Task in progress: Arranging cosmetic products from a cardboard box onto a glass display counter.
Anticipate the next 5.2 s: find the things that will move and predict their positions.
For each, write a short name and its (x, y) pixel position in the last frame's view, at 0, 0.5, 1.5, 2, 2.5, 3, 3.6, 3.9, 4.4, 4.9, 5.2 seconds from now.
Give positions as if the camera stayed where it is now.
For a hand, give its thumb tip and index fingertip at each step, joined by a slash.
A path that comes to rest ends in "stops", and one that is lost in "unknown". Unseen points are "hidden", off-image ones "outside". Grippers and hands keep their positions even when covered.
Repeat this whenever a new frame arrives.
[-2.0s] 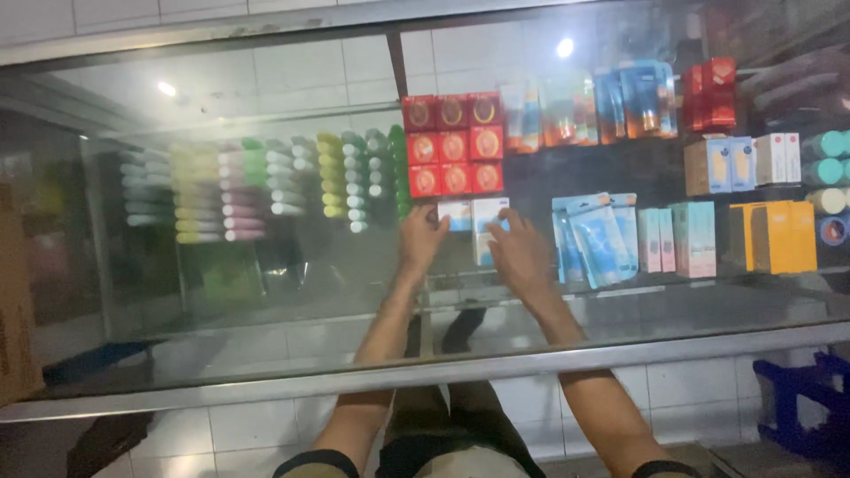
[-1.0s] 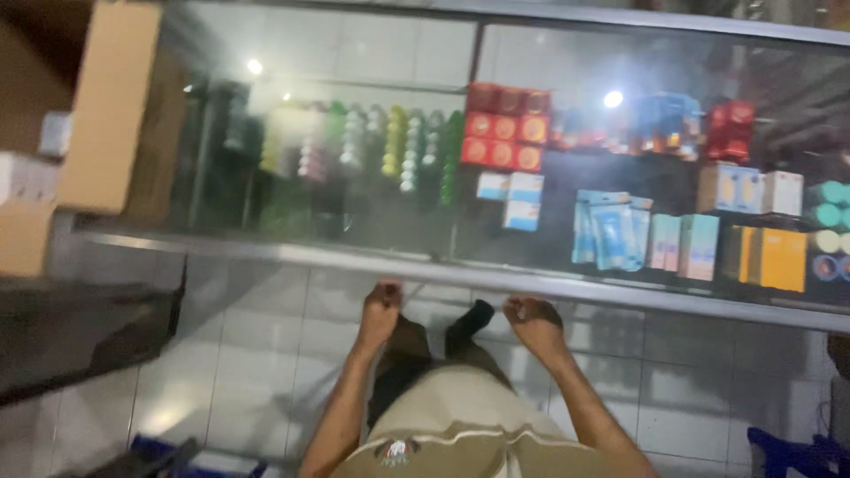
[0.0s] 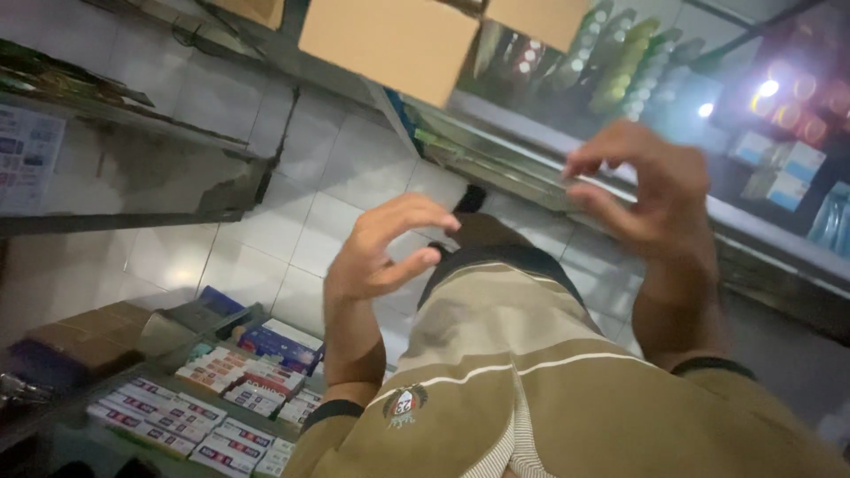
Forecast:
white and blue Pixy box: hidden outside (453, 45) (450, 135) (646, 308) (583, 218) (773, 162) (786, 156) (796, 155) (805, 154) (805, 154)
left hand: (439, 253)/(453, 225) (248, 100)/(284, 101) (323, 25)/outside (400, 159)/(438, 47) (617, 315)/(671, 273) (577, 237)/(574, 216) (749, 177)/(776, 140) (756, 172)/(785, 134) (767, 170)/(794, 134) (788, 150)/(774, 135) (772, 148)/(758, 145)
right hand: (568, 181)/(575, 158) outside (450, 37)/(465, 17) (472, 152)/(488, 116) (653, 324)/(672, 297) (693, 301)/(699, 294) (848, 206)/outside (822, 198)/(828, 183) (810, 199)/(816, 184) (815, 196)/(811, 184) (817, 193)/(812, 182)

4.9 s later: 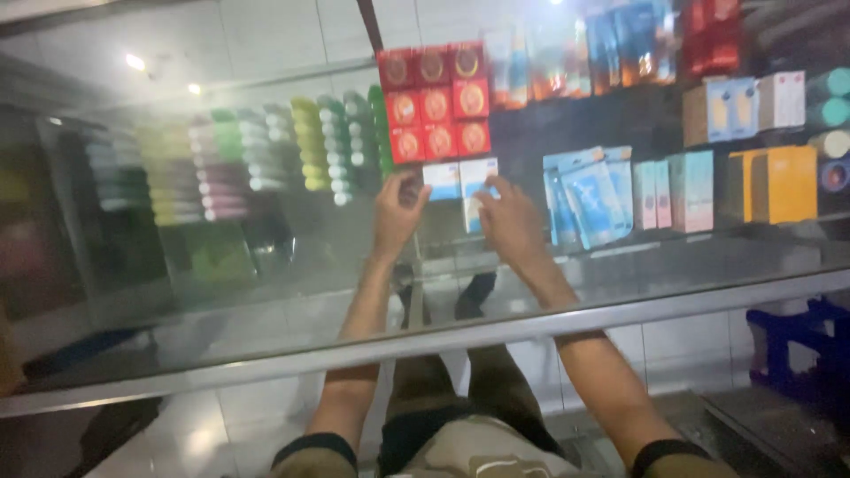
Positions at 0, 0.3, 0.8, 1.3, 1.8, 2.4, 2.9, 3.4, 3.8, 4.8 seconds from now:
white box with blue scribbles: outside outside outside outside outside outside outside (5, 293) outside outside
left hand: (429, 188)/(415, 174) (424, 184)/(418, 183) (426, 185)/(418, 182) (356, 276)/(367, 278) (339, 378)/(345, 381) outside outside outside outside outside
right hand: (482, 211)/(476, 199) (480, 210)/(474, 197) (479, 211)/(474, 199) (497, 226)/(496, 206) (423, 381)/(412, 366) outside outside outside/(15, 281) outside outside

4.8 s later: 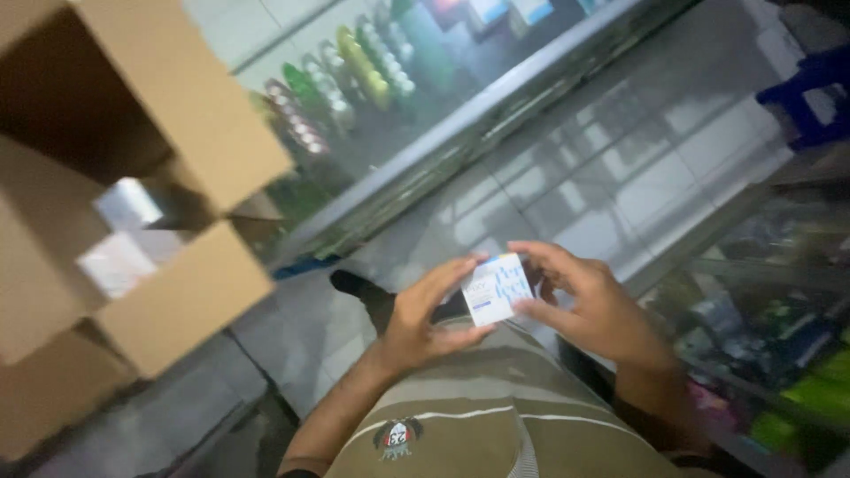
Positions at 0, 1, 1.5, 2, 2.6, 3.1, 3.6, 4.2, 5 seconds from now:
white box with blue scribbles: (497, 289) (514, 65) outside outside outside outside outside stops
left hand: (490, 329)/(469, 258) (518, 92)/(497, 61) (548, 16)/outside (537, 21)/outside (534, 19)/outside outside (522, 9)/(505, 21) (521, 18)/(505, 30) (488, 54)/(497, 60)
right hand: (518, 305)/(514, 241) (619, 58)/(618, 38) outside (579, 4)/outside outside (576, 4)/outside (577, 6)/outside (580, 0)/outside outside

